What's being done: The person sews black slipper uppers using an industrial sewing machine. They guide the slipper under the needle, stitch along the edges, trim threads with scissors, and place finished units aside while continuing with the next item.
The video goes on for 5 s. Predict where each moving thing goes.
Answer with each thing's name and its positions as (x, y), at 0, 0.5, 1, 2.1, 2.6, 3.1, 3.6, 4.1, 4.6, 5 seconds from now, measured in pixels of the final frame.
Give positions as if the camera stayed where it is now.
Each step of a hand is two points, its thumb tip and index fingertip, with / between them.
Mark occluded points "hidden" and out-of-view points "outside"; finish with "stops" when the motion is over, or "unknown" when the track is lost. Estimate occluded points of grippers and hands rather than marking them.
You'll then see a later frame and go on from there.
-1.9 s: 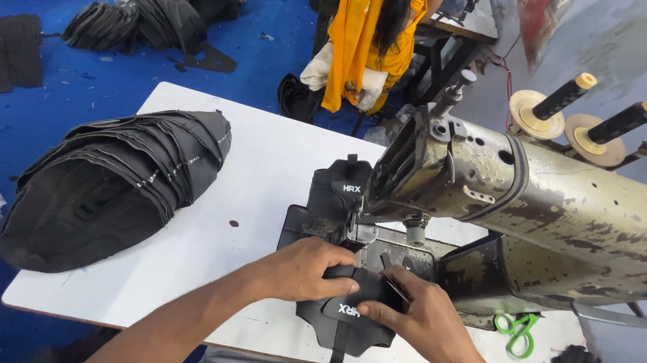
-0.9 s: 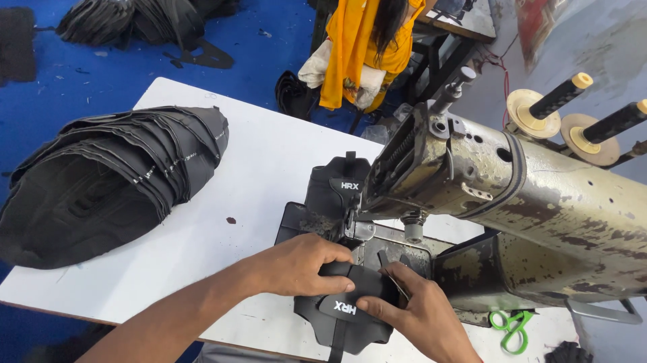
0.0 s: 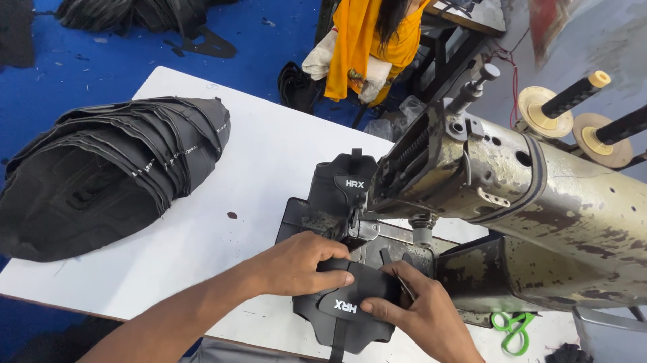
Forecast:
black HRX slipper upper: (346, 307) (344, 306) (342, 293) (342, 256) (344, 253) (342, 239) stops
small green-handled thread snips: (406, 287) (402, 286) (396, 276) hidden hidden hidden hidden hidden hidden hidden
left hand: (347, 283)/(341, 274) (347, 281)/(338, 273) (344, 266)/(339, 263) (343, 221)/(343, 227) (342, 222)/(341, 225) (337, 212)/(338, 213) (337, 211)/(339, 213) (335, 239)/(320, 202) (337, 236)/(326, 201) (334, 224)/(338, 191)
right hand: (361, 304)/(382, 275) (361, 301)/(377, 276) (358, 289)/(376, 257) (355, 240)/(368, 228) (357, 239)/(367, 218) (358, 226)/(362, 216) (355, 226)/(362, 211) (354, 231)/(363, 224) (355, 233)/(362, 221) (353, 231)/(371, 220)

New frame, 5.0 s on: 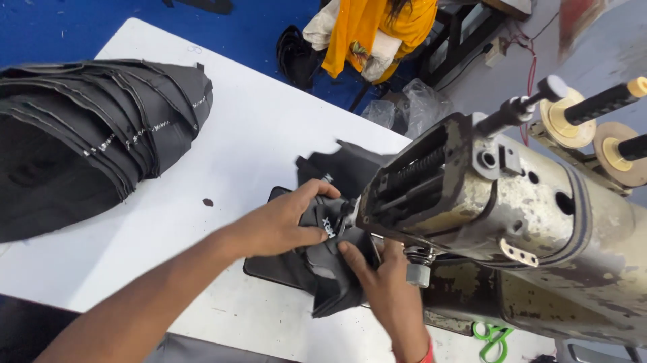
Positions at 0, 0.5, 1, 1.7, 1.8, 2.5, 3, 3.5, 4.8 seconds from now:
black HRX slipper upper: (342, 167) (342, 167) (342, 167) (342, 167) (342, 167) (342, 167) (342, 167) (296, 177) (254, 70)
black HRX slipper upper: (332, 250) (329, 249) (329, 244) (319, 232) (319, 236) (322, 232) (322, 242) (315, 256) (315, 256)
left hand: (323, 239)/(332, 198) (331, 239)/(336, 194) (330, 233)/(336, 191) (322, 250)/(305, 216) (322, 252)/(304, 216) (331, 252)/(311, 216) (308, 203)/(302, 199) (291, 217)/(282, 220) (273, 219)/(269, 164)
right hand: (344, 247)/(365, 233) (357, 243)/(372, 230) (361, 240)/(367, 229) (376, 206)/(360, 195) (379, 201)/(355, 196) (347, 199)/(344, 190) (384, 242)/(377, 233) (405, 294)/(391, 288) (352, 255)/(366, 248)

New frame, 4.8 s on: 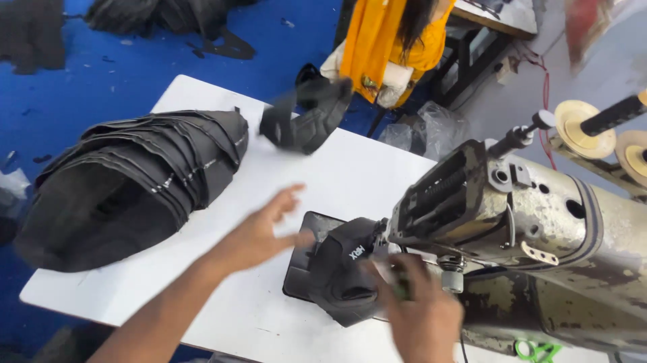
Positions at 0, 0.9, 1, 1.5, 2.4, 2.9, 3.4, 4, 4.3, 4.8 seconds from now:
black HRX slipper upper: (346, 270) (359, 274) (358, 271) (360, 272) (358, 271) (358, 267) (360, 269) (360, 269) (361, 270) (360, 264)
small green-handled thread snips: (400, 282) (412, 273) (412, 272) (414, 270) (415, 267) (424, 294) (426, 272) (425, 292) (415, 266) (417, 262)
left hand: (308, 236)/(301, 186) (353, 265)/(340, 251) (358, 261)/(342, 253) (362, 250)/(344, 253) (365, 259)/(351, 245) (365, 257)/(352, 243) (369, 258)/(353, 243) (369, 258)/(352, 244) (368, 258)/(353, 239) (364, 253)/(360, 248)
right hand: (383, 267)/(396, 260) (384, 271)/(381, 266) (383, 271)/(380, 266) (380, 269)/(395, 274) (389, 260)/(394, 267) (427, 255)/(409, 262) (397, 265)/(396, 265) (410, 263)/(406, 254) (380, 259)/(393, 250) (380, 258)/(393, 248)

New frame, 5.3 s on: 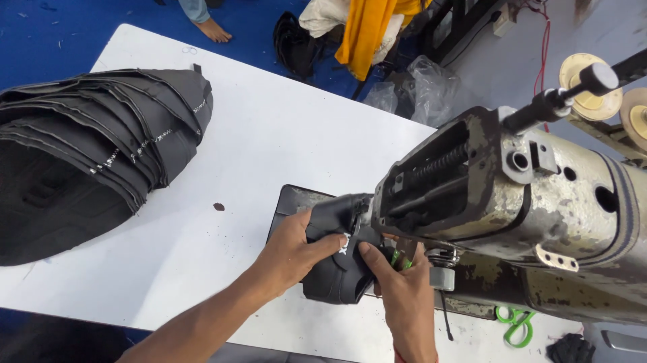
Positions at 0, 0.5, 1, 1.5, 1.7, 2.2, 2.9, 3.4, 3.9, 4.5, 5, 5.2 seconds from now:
black HRX slipper upper: (339, 250) (341, 229) (346, 230) (347, 223) (347, 212) (343, 206) (330, 214) (332, 234) (332, 238) (336, 229) (339, 214) (335, 208)
small green-handled thread snips: (402, 256) (405, 248) (373, 311) (365, 301) (368, 282) (367, 278) (394, 298) (368, 290) (375, 284) (378, 274) (378, 265) (378, 274)
left hand: (345, 239)/(342, 227) (345, 224)/(340, 211) (348, 243)/(335, 207) (352, 242)/(337, 188) (351, 232)/(344, 182) (347, 222)/(342, 174) (325, 235)/(307, 263) (342, 225)/(342, 184) (338, 257)/(339, 214) (341, 249)/(340, 209) (346, 225)/(352, 189) (351, 208)/(367, 186)
right hand: (363, 246)/(376, 242) (371, 232)/(374, 238) (345, 292)/(366, 265) (346, 281)/(366, 254) (354, 265)/(372, 239) (355, 262)/(371, 233) (377, 271)/(385, 246) (367, 272)/(366, 244) (379, 265)/(371, 240) (378, 253)/(372, 231) (387, 243)/(381, 225) (386, 245)/(383, 229)

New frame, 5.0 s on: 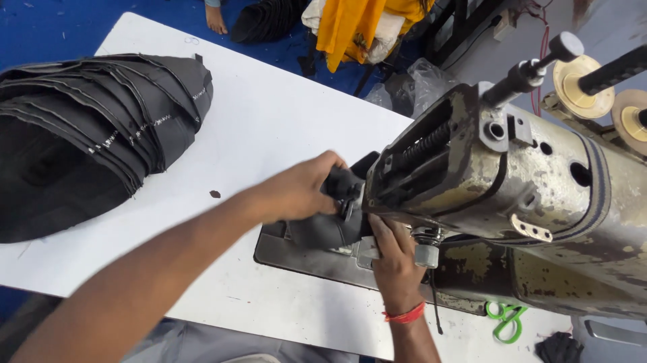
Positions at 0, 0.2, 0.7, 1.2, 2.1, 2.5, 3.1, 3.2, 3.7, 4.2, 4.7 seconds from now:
black HRX slipper upper: (334, 207) (330, 201) (327, 192) (340, 185) (334, 182) stops
small green-handled thread snips: (369, 254) (367, 261) (372, 249) (356, 304) (346, 306) (346, 308) (348, 313) (349, 312) (347, 309) stops
left hand: (337, 213)/(345, 178) (343, 198)/(360, 177) (349, 188)/(364, 162) (365, 179)/(380, 149) (198, 277)/(187, 253) stops
right hand: (378, 233)/(373, 214) (377, 234)/(374, 217) (382, 248)/(379, 220) (349, 297)/(351, 285) (340, 304)/(344, 291) (339, 302)/(344, 293) (342, 308)/(348, 293) (342, 307)/(349, 293) (341, 303)/(346, 293) stops

